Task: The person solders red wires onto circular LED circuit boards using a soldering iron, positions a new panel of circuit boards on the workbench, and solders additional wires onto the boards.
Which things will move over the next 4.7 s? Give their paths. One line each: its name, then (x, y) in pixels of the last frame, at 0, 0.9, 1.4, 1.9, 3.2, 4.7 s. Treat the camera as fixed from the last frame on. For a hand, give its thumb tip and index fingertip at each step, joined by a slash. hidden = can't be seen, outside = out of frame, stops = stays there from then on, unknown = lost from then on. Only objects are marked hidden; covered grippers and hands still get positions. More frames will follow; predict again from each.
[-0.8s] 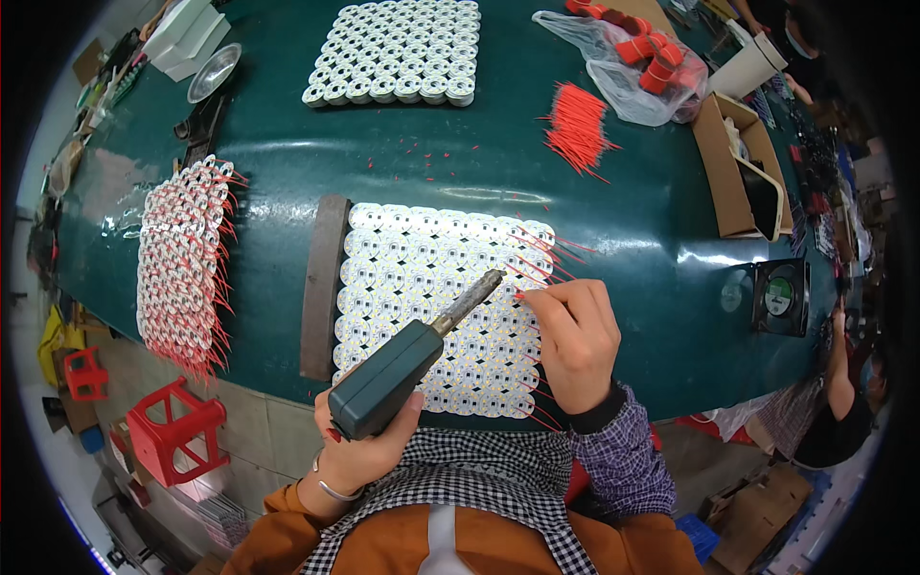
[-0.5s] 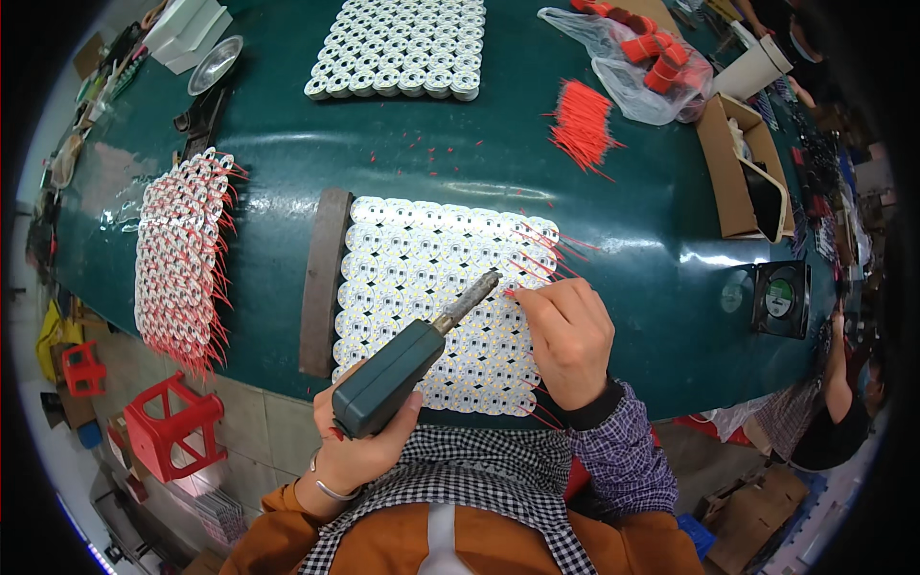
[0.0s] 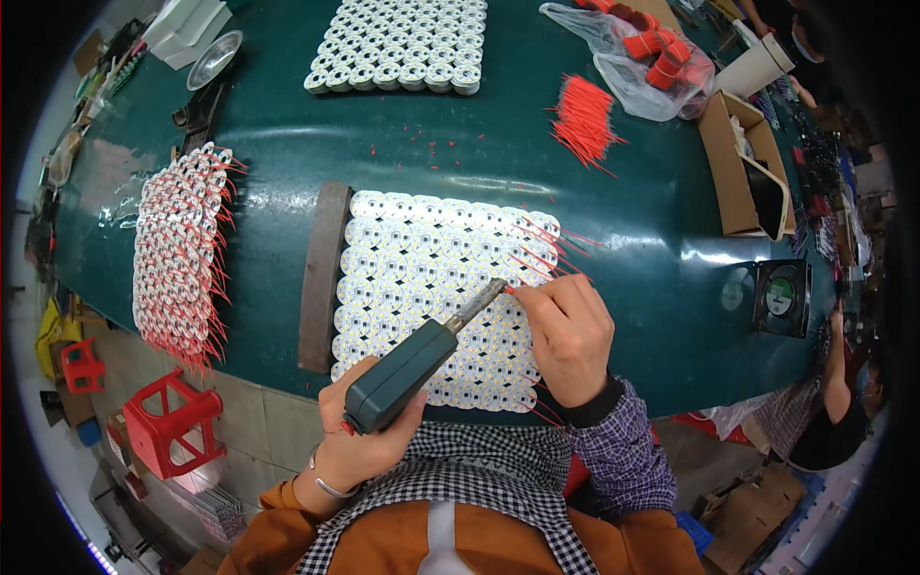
dark green soldering iron: (418, 358) (402, 362) (420, 379) (422, 378) (409, 385) (415, 402)
small bunch of red wires: (510, 290) (525, 316) (518, 313) (517, 311) (508, 318) (514, 338)
left hand: (421, 395)/(415, 379) (407, 400)/(399, 377) (420, 413)/(416, 394) (422, 410)/(416, 399) (411, 420)/(404, 408) (417, 434)/(412, 417)
right hand: (534, 305)/(526, 293) (546, 336)/(542, 320) (541, 330)/(533, 315) (541, 330)/(532, 314) (534, 336)/(525, 319) (536, 355)/(529, 340)

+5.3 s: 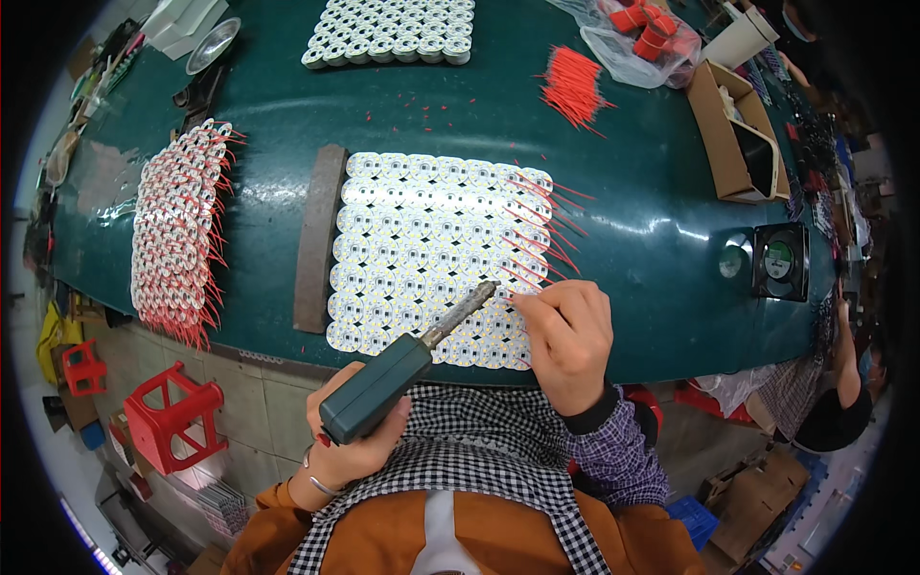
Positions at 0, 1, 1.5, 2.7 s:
dark green soldering iron: (395, 368) (388, 376) (402, 373) (405, 389)
small bunch of red wires: (510, 298) (500, 300) (501, 300) (509, 321)
right hand: (532, 315)/(525, 297) (521, 315)/(514, 304) (523, 316)/(514, 302) (525, 333)/(524, 324)

